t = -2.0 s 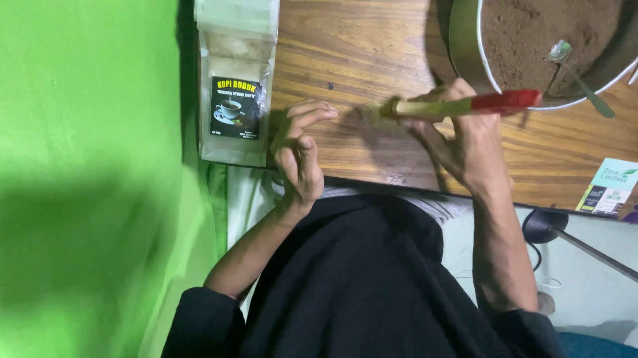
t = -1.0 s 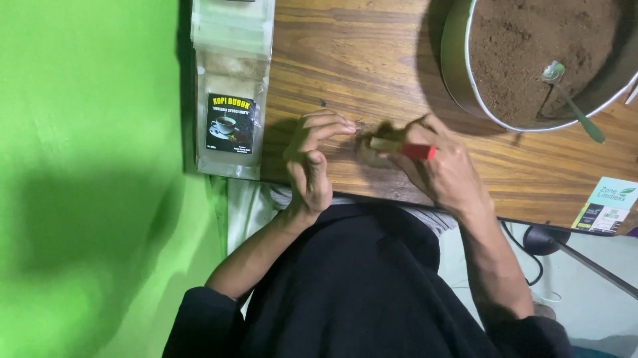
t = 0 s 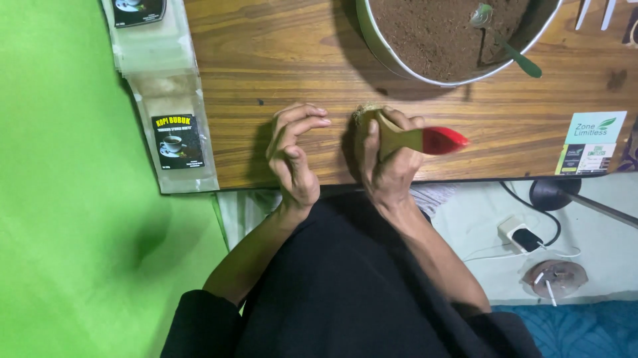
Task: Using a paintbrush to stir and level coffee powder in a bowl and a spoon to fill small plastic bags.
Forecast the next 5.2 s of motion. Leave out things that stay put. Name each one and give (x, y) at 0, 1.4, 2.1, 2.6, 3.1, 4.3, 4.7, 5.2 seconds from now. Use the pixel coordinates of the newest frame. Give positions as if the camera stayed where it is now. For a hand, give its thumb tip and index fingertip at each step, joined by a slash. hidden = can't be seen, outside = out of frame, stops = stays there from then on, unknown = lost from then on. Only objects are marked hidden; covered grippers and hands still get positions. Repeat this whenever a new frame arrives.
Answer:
wooden paintbrush with red-tipped handle: (401, 138) (406, 126) (306, 149) (317, 144) (325, 167) (366, 174) (323, 89) (341, 101)
left hand: (288, 150)/(331, 122) (210, 176)/(262, 130) (149, 232)/(195, 154) (294, 160)/(283, 123) (303, 181)/(313, 154) (336, 177)/(353, 157) (308, 102)/(308, 81) (325, 112)/(325, 98)
right hand: (376, 122)/(386, 110) (378, 113)/(394, 107) (283, 145)/(283, 144) (308, 153)/(308, 136) (391, 142)/(402, 102) (467, 149)/(469, 111) (461, 150)/(455, 117) (504, 160)/(496, 122)

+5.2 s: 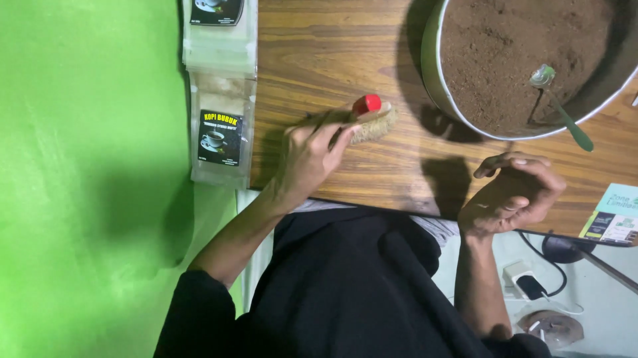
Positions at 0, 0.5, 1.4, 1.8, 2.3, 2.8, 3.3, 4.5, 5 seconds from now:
wooden paintbrush with red-tipped handle: (367, 117) (425, 184) (388, 164) (395, 170) (475, 193) (491, 193) (524, 188) (482, 193) (560, 180)
left hand: (350, 125)/(352, 112) (405, 187)/(422, 169) (395, 176)/(387, 166) (393, 173)/(414, 145) (465, 198)/(506, 167) (493, 203)/(514, 172) (521, 193)/(554, 160) (511, 217)/(514, 163) (470, 209)/(476, 135)
right hand: (524, 205)/(521, 164) (582, 249)/(575, 200) (617, 254)/(595, 216) (599, 246)/(578, 210) (628, 259)/(607, 222) outside/(626, 232) outside/(631, 235) (466, 202)/(501, 170) (535, 168)/(533, 192)

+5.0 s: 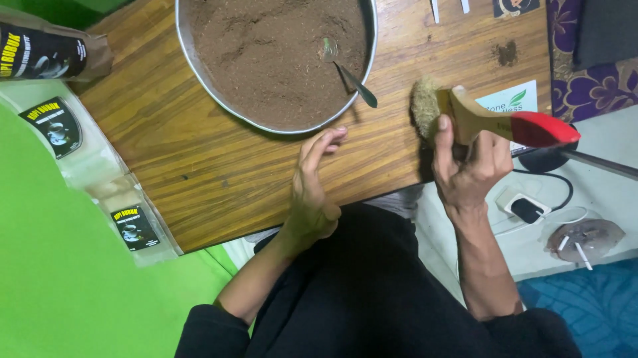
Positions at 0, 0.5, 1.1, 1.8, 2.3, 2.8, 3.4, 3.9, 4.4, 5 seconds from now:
wooden paintbrush with red-tipped handle: (477, 117) (426, 132) (463, 146) (466, 96) (303, 211) (255, 221) (203, 152) (261, 193) (198, 140) (214, 191)
left hand: (336, 214)/(330, 133) (348, 209)/(362, 133) (365, 186)/(379, 114) (338, 192)/(359, 128) (282, 230)/(265, 195) (244, 224)/(236, 213) (195, 156)/(165, 145) (247, 199)/(235, 186) (202, 144)/(161, 130) (206, 194)/(199, 177)
right hand: (443, 118)/(458, 142) (405, 128)/(417, 128) (431, 144)/(443, 133) (444, 108)/(455, 95) (312, 213)/(311, 197) (260, 208)/(269, 209) (203, 146)/(194, 144) (291, 188)/(272, 185) (197, 134)/(195, 131) (219, 194)/(220, 188)

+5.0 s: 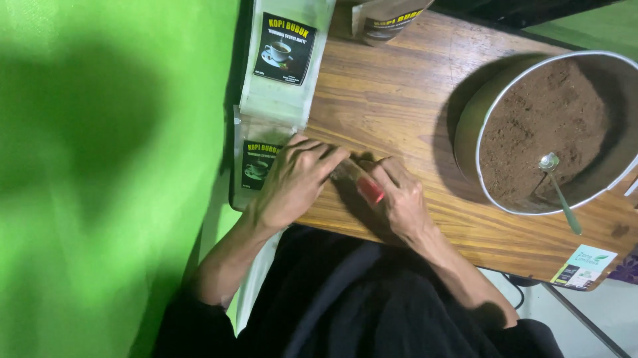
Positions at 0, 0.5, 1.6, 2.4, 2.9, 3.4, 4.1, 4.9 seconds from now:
wooden paintbrush with red-tipped handle: (352, 172) (398, 137) (415, 147) (430, 151) (374, 194) (402, 125) (372, 162) (414, 161)
left hand: (327, 162)/(347, 149) (368, 132)/(381, 119) (357, 146)/(356, 103) (363, 157)/(364, 123) (326, 142)/(353, 118) (282, 151)/(329, 119) (283, 152)/(323, 121) (348, 150)/(379, 125)
right hand: (360, 181)/(364, 175) (398, 137)/(415, 131) (430, 158)/(444, 166) (437, 167)/(459, 169) (393, 207)/(393, 199) (416, 135)/(423, 142) (380, 175)/(396, 168) (416, 171)/(432, 169)

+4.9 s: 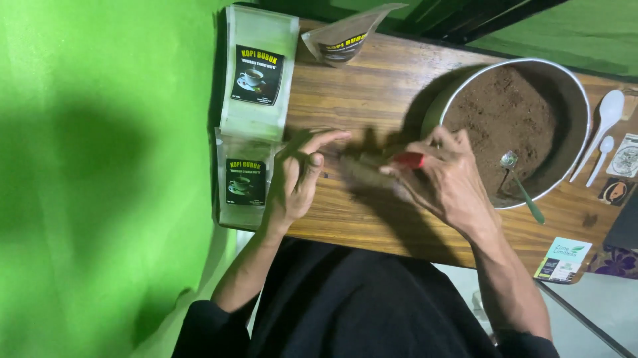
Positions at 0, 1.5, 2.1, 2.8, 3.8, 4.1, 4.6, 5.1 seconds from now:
wooden paintbrush with red-tipped handle: (384, 163) (428, 82) (421, 90) (406, 92) (351, 193) (338, 210) (488, 270) outside
left hand: (316, 156)/(345, 132) (369, 134)/(376, 82) (360, 130)/(371, 82) (333, 143)/(348, 93) (328, 204)/(328, 182) (337, 212)/(329, 184) (464, 275)/(450, 253) outside
right hand: (387, 172)/(401, 168) (428, 98)/(444, 99) (425, 102)/(436, 97) (409, 103)/(421, 99) (352, 216)/(356, 206) (339, 261)/(342, 234) (440, 298)/(491, 281) outside

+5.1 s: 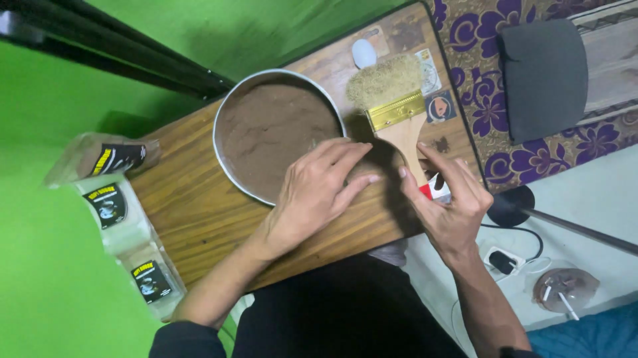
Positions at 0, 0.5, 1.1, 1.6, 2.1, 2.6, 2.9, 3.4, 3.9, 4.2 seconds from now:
wooden paintbrush with red-tipped handle: (401, 124) (424, 45) (428, 42) (428, 62) stops
left hand: (371, 175)/(370, 147) (402, 115)/(408, 71) (401, 115)/(410, 77) (388, 126)/(379, 134) (361, 274)/(387, 219) outside/(262, 279) outside/(229, 284) outside/(214, 272) (203, 263)/(198, 195) (207, 221)/(203, 169)
right hand: (406, 166)/(421, 144) (429, 88)/(439, 72) (443, 83)/(456, 66) (439, 136)/(440, 134) (363, 305)/(384, 195) outside/(269, 269) outside/(252, 275) (267, 334)/(255, 254) (369, 225)/(346, 195) (353, 194)/(334, 128)

